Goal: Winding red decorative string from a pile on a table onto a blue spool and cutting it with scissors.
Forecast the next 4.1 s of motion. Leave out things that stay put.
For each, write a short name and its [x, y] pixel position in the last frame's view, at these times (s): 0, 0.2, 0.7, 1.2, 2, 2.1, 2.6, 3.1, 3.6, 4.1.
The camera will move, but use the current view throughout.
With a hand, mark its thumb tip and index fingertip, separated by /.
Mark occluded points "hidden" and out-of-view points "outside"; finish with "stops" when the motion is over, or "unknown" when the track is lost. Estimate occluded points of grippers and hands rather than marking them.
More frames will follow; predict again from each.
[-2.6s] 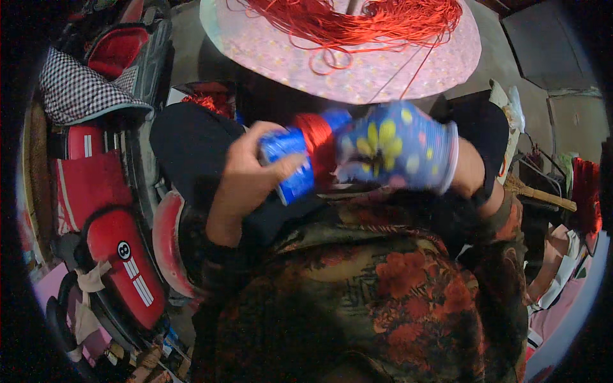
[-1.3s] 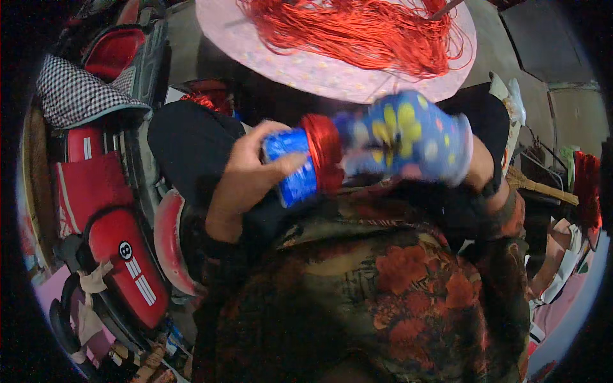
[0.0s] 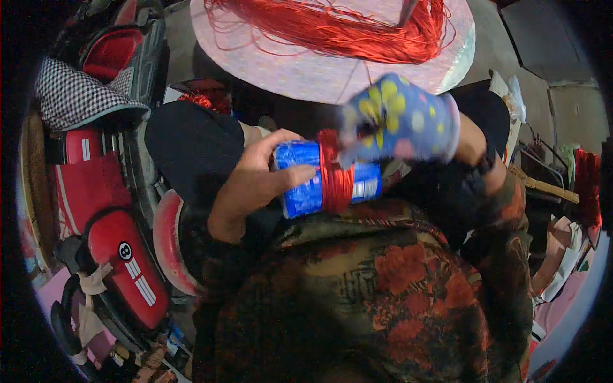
blue packet used as spool: [328, 176] [320, 225] [322, 176] [304, 134] [335, 186] [329, 209] [328, 182] [318, 149] [278, 110] [308, 213]
coil of red string: [335, 174] [304, 205] [331, 174] [312, 127] [341, 184] [323, 206] [337, 179] [329, 142] [276, 110] [260, 197]
left hand: [312, 169]/[307, 147] [288, 194]/[309, 159] [307, 169]/[303, 139] [287, 142]/[277, 121] [314, 180]/[312, 152] [290, 193]/[307, 154] [304, 182]/[302, 145] [304, 148]/[295, 130] [247, 121]/[251, 107] [255, 166]/[292, 128]
right hand: [357, 158]/[355, 143] [362, 115]/[359, 115] [357, 146]/[356, 138] [364, 176]/[358, 168] [352, 134]/[356, 125] [361, 123]/[361, 120] [353, 134]/[351, 126] [372, 174]/[368, 157] [363, 159]/[360, 151] [365, 121]/[362, 120]

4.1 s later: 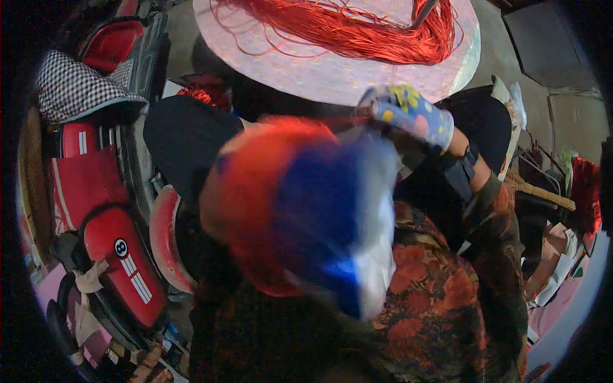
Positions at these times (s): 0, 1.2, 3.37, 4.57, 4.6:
blue packet used as spool: [311, 215] [278, 114] [321, 161] [318, 158] [326, 171]
coil of red string: [261, 199] [278, 110] [331, 157] [336, 153] [337, 166]
left hand: [259, 170]/[293, 130] [241, 127]/[242, 107] [304, 155]/[298, 134] [297, 146]/[289, 125] [304, 162]/[299, 137]
right hand: [364, 122]/[360, 121] [364, 186]/[361, 173] [357, 161]/[360, 148] [366, 175]/[367, 156] [357, 160]/[358, 143]

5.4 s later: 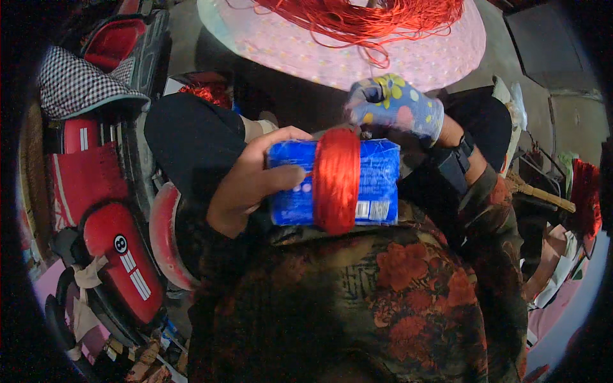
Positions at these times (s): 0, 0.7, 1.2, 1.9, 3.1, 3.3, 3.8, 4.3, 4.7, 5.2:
blue packet used as spool: [334, 183] [339, 186] [332, 115] [358, 194] [358, 212] [358, 214] [352, 207] [340, 215] stops
coil of red string: [336, 181] [339, 185] [333, 110] [359, 189] [359, 192] [359, 193] [352, 186] [340, 173] [333, 158] [336, 149]
left hand: [304, 170]/[315, 141] [306, 166]/[321, 145] [302, 129]/[313, 110] [333, 207]/[331, 133] [329, 213]/[339, 160] [329, 214]/[337, 161] [319, 217]/[328, 147] [305, 196]/[325, 150] [308, 173]/[328, 128] [317, 148]/[332, 126]
right hand: [352, 120]/[354, 119] [354, 123]/[354, 123] [363, 151]/[385, 62] [386, 226]/[380, 134] [387, 237]/[379, 157] [386, 233]/[377, 160] [380, 232]/[372, 142] [363, 203]/[351, 143] [360, 190]/[343, 134] [355, 169]/[338, 127]

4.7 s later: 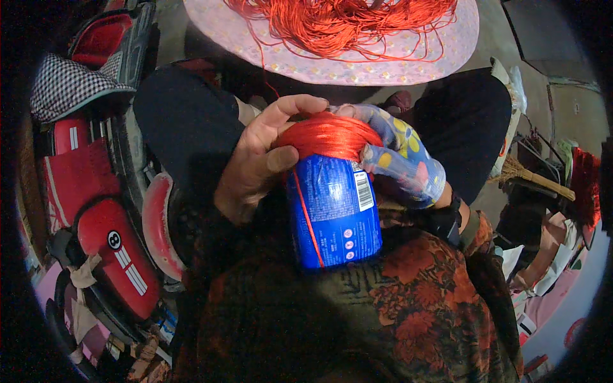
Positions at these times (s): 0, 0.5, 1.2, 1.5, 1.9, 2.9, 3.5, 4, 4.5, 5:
blue packet used as spool: [333, 199] [334, 199] [352, 164] [338, 152] [254, 209] [270, 214] stops
coil of red string: [329, 138] [331, 128] [375, 88] [402, 86] [440, 72] [355, 118] [358, 111] [303, 91] [317, 94] [318, 111]
left hand: [301, 153]/[322, 105] [310, 127]/[326, 104] [337, 185]/[329, 108] [316, 155]/[326, 97] [215, 225]/[249, 142] [347, 128]/[344, 66] [343, 134]/[342, 67] [353, 113]/[336, 25] [336, 125]/[338, 99] [335, 127]/[333, 125]
right hand: [359, 172]/[338, 112] [352, 149]/[333, 106] [383, 107]/[382, 72] [429, 82]/[411, 58] [464, 65]/[454, 56] [361, 133]/[359, 85] [387, 110]/[390, 93] [314, 107]/[318, 92] [343, 104]/[346, 90] [417, 104]/[420, 70]

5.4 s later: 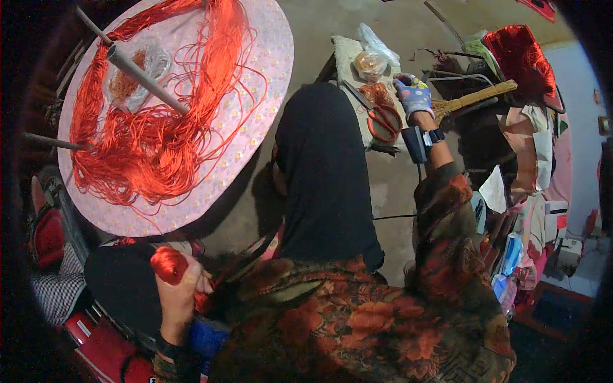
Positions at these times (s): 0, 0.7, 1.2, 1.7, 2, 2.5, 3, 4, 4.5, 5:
coil of red string: [174, 271] [168, 265] [165, 267] [163, 265] [168, 265] [165, 276] [162, 268] [158, 271] [160, 276] [175, 269]
rubber band: hidden hidden hidden [280, 131] [199, 242] [200, 257] [198, 254] [188, 253] [186, 263] [187, 249]
rubber band: hidden hidden hidden [287, 110] [200, 229] [207, 232] hidden hidden hidden hidden
left hand: [195, 262]/[194, 266] [187, 253]/[186, 255] [184, 252]/[183, 256] [184, 254]/[182, 252] [188, 261]/[187, 247] [188, 266]/[188, 270] [186, 259]/[186, 261] [178, 261]/[179, 260] [177, 266]/[181, 268] [189, 268]/[194, 259]
right hand: [391, 79]/[393, 76] [386, 81]/[388, 82] [400, 74]/[397, 74] [300, 110]/[295, 111] [202, 223]/[204, 217] [210, 236]/[211, 236] [394, 104]/[392, 102] [409, 98]/[408, 91] [207, 264]/[188, 229] [191, 265]/[174, 238]

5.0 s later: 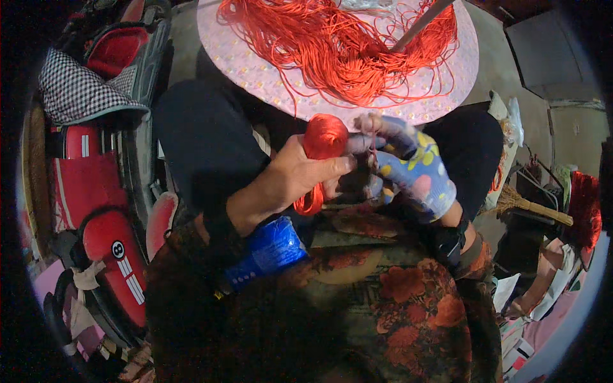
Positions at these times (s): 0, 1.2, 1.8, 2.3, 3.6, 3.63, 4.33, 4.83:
coil of red string: [321, 153] [351, 183] [313, 145] [349, 163] [324, 151] [325, 151] [327, 150] [323, 164]
rubber band: [368, 146] hidden [344, 147] hidden [364, 145] [364, 143] [359, 149] hidden
left hand: [350, 163]/[351, 159] [342, 188]/[344, 174] [334, 132]/[325, 145] [348, 176]/[343, 168] [338, 141]/[349, 148] [336, 138]/[350, 148] [339, 146]/[345, 147] [348, 156]/[344, 146]
right hand: [374, 161]/[362, 127] [363, 136]/[363, 135] [377, 163]/[372, 156] [371, 132]/[372, 126] [389, 161]/[388, 155] [393, 158]/[390, 153] [373, 143]/[370, 142] [371, 160]/[358, 131]

